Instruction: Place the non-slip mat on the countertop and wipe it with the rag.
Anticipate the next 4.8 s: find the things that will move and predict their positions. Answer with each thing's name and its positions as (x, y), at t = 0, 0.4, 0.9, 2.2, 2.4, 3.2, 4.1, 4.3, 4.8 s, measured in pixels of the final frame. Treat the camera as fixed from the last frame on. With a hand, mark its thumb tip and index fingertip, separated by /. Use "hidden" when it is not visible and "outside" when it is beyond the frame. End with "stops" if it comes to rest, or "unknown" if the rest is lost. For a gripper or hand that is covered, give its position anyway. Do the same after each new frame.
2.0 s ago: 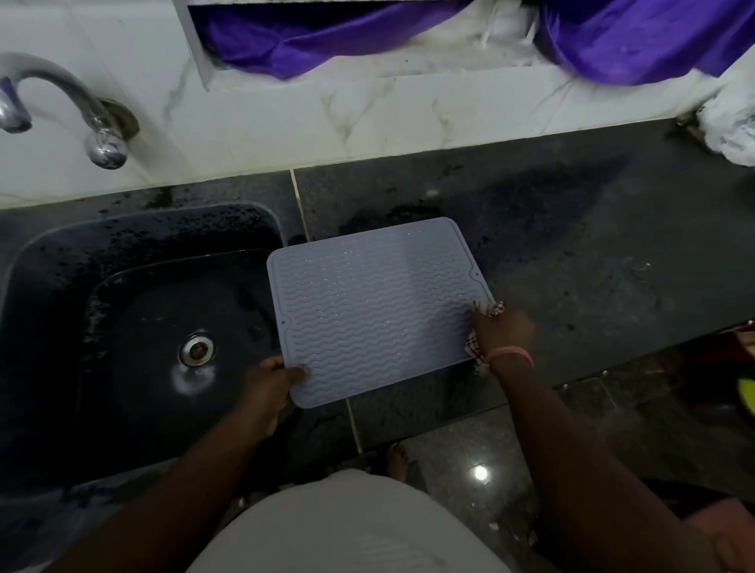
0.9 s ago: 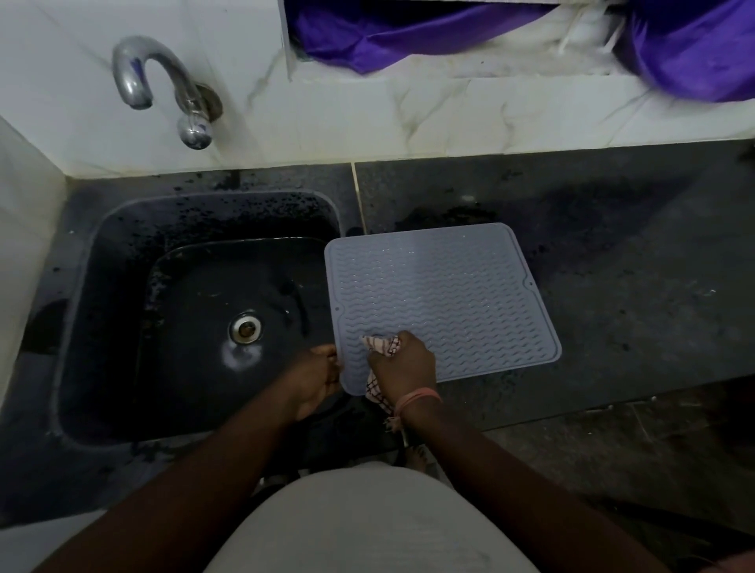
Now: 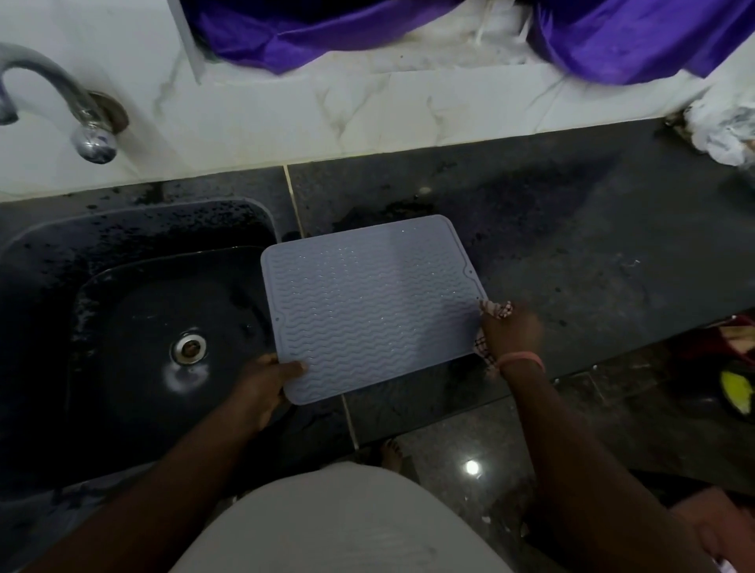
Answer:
checkered rag: (488, 327) (457, 331) (396, 351) (444, 348) (482, 336) (393, 362) (298, 393) (368, 360) (487, 339)
left hand: (309, 366)/(308, 353) (309, 367)/(307, 357) (309, 368)/(304, 361) (311, 374)/(309, 356) (312, 378)/(306, 358) (312, 379)/(308, 363) (289, 378)/(305, 369) (302, 368)/(305, 362) (311, 382)/(308, 363)
right hand: (479, 309)/(488, 319) (447, 314)/(463, 325) (391, 348)/(403, 349) (436, 324)/(446, 336) (475, 319)/(484, 322) (390, 354)/(400, 358) (284, 385)/(291, 379) (363, 344)/(363, 340) (483, 310)/(493, 324)

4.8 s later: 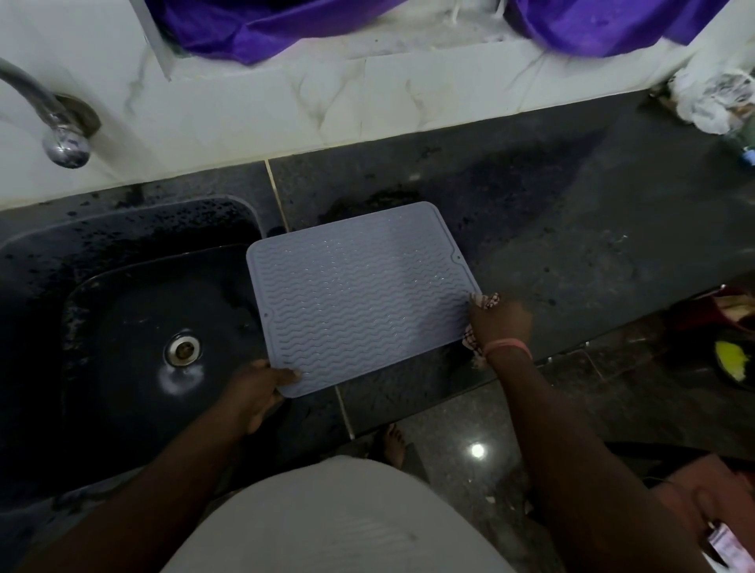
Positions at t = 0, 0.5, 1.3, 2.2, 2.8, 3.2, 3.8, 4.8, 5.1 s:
checkered rag: (477, 323) (437, 341) (332, 373) (385, 360) (409, 360) (321, 367) (417, 302) (418, 296) (430, 278)
left hand: (304, 375)/(300, 357) (303, 375)/(299, 359) (300, 376)/(298, 360) (292, 368)/(291, 355) (305, 390)/(286, 338) (310, 377)/(302, 343) (309, 375)/(274, 311) (270, 350)/(268, 330) (268, 317)/(272, 311)
right hand: (471, 294)/(482, 308) (430, 321)/(443, 330) (327, 375)/(336, 373) (379, 338)/(381, 343) (412, 324)/(420, 342) (310, 355)/(318, 356) (414, 291)/(425, 297) (412, 276)/(420, 288) (424, 265)/(434, 273)

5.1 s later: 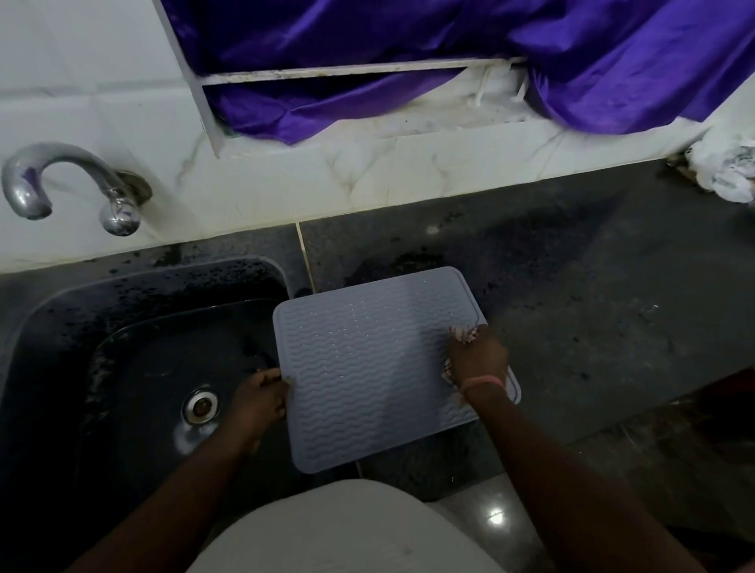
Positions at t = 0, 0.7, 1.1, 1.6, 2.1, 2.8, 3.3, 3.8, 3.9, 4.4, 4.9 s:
checkered rag: (457, 348) (430, 325) (433, 308) (333, 352) (443, 278) (309, 321) (420, 274) (288, 314) (287, 315) (447, 279) (322, 315)
left hand: (292, 383)/(295, 375) (287, 372)/(297, 364) (285, 348)/(291, 339) (289, 349)/(296, 346) (284, 321)/(291, 321) (279, 320)/(293, 321) (279, 328)/(287, 314) (278, 323)/(287, 314) (278, 324)/(287, 313) (331, 371)/(312, 320) (333, 373)/(317, 330)
right hand: (451, 334)/(461, 343) (427, 324)/(433, 323) (431, 307)/(438, 310) (326, 344)/(336, 342) (438, 275)/(450, 279) (302, 310)/(307, 307) (413, 279)/(428, 276) (285, 320)/(295, 308) (283, 321)/(289, 315) (445, 285)/(457, 283) (329, 320)/(331, 306)

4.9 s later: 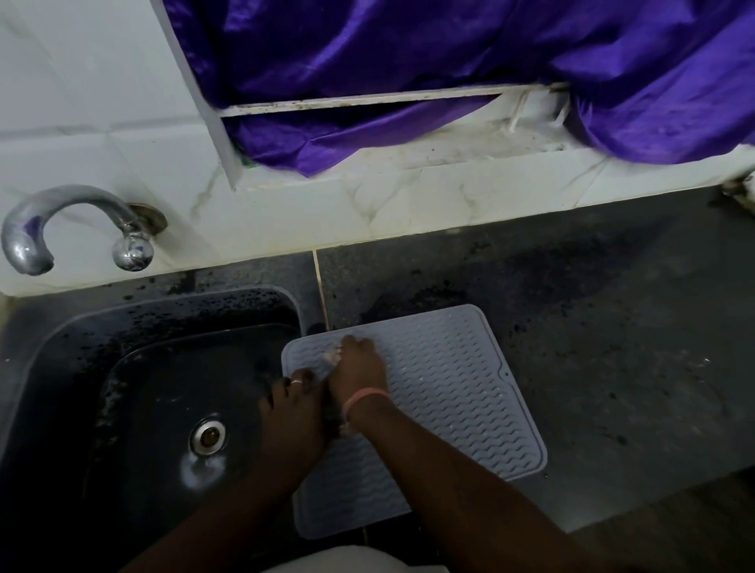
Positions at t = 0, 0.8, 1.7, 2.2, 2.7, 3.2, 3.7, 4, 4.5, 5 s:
checkered rag: (334, 357) (340, 357) (330, 334) (453, 314) (361, 334) (420, 319) (443, 323) (434, 328) (433, 328) (328, 377)
left hand: (343, 423)/(328, 373) (350, 425)/(331, 370) (344, 395)/(344, 367) (341, 408)/(341, 356) (340, 400)/(341, 358) (340, 412)/(338, 359) (338, 414)/(339, 360) (340, 411)/(339, 359) (346, 411)/(311, 352) (320, 387)/(278, 383)
right hand: (341, 364)/(344, 347) (340, 368)/(347, 355) (330, 345)/(335, 340) (449, 321)/(452, 329) (360, 343)/(357, 341) (424, 322)/(428, 328) (447, 325)/(445, 328) (432, 330)/(439, 337) (433, 335)/(429, 337) (329, 379)/(336, 369)

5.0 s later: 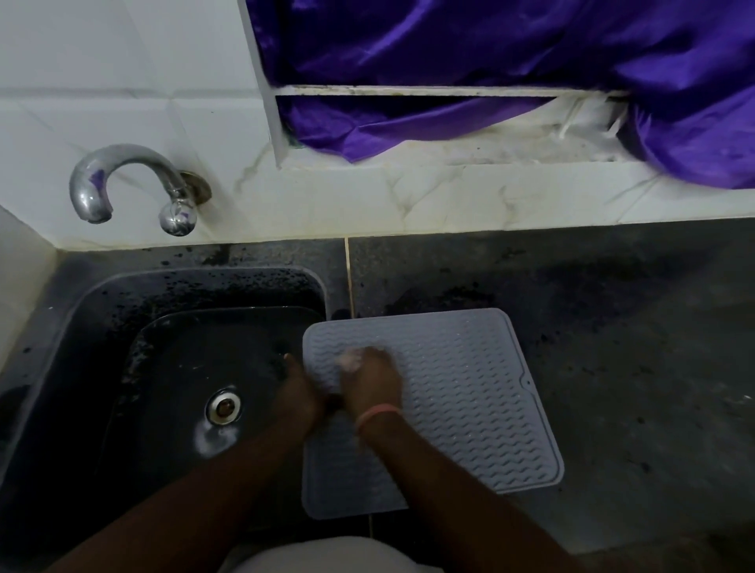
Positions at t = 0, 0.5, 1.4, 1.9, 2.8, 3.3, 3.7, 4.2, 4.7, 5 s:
checkered rag: (349, 362) (456, 351) (368, 360) (463, 351) (346, 370) (391, 367) (356, 359) (308, 383) (484, 369) (328, 410)
left hand: (340, 370)/(299, 363) (321, 389)/(322, 378) (310, 388)/(324, 378) (308, 396)/(320, 382) (315, 402)/(325, 379) (313, 405)/(323, 380) (309, 399)/(323, 379) (310, 393)/(324, 380) (311, 414)/(320, 380) (315, 409)/(324, 383)
right hand: (351, 364)/(357, 355) (454, 358)/(458, 362) (371, 370)/(378, 367) (462, 349)/(463, 360) (352, 379)/(355, 375) (399, 373)/(403, 367) (354, 366)/(357, 363) (307, 387)/(315, 384) (490, 377)/(496, 371) (337, 413)/(342, 410)

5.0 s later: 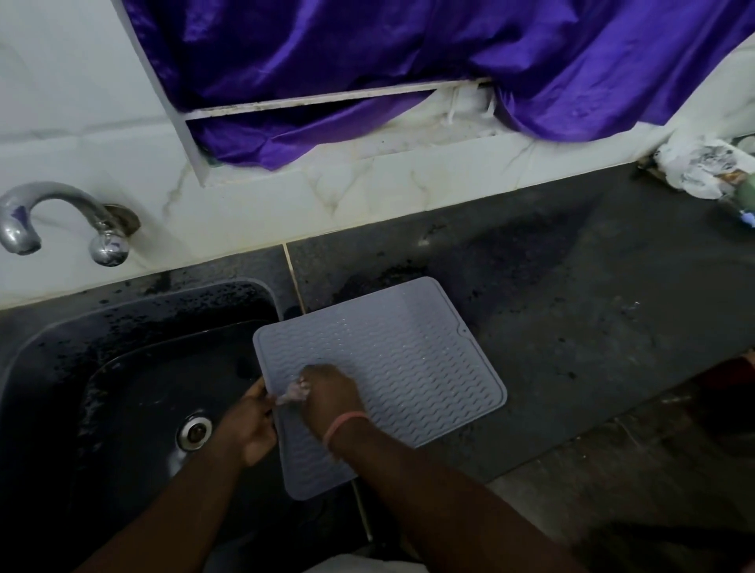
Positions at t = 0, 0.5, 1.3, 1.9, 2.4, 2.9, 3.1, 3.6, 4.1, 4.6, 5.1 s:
checkered rag: (294, 393) (432, 339) (378, 354) (446, 355) (410, 376) (315, 441) (358, 401) (275, 458) (289, 357) (250, 342) (259, 321)
grey ribbed non-slip mat: (375, 383) (376, 383) (374, 384) (370, 385) (367, 384) (370, 383) (371, 382) (371, 378) (364, 378) (360, 369) (363, 371)
left hand: (282, 397)/(287, 373) (286, 404)/(293, 391) (284, 405)/(293, 393) (282, 406)/(296, 406) (283, 413)/(294, 406) (279, 426)/(291, 411) (281, 427)/(292, 410) (226, 405)/(282, 402) (209, 369)/(265, 364) (200, 352)/(261, 344) (190, 361)/(268, 346)
right hand: (303, 394)/(307, 391) (437, 340)/(439, 341) (388, 360)/(387, 349) (446, 357)/(452, 358) (402, 374)/(404, 380) (327, 443)/(329, 438) (360, 405)/(357, 408) (277, 461)/(277, 455) (272, 357)/(283, 350) (250, 348)/(250, 342) (263, 332)/(258, 329)

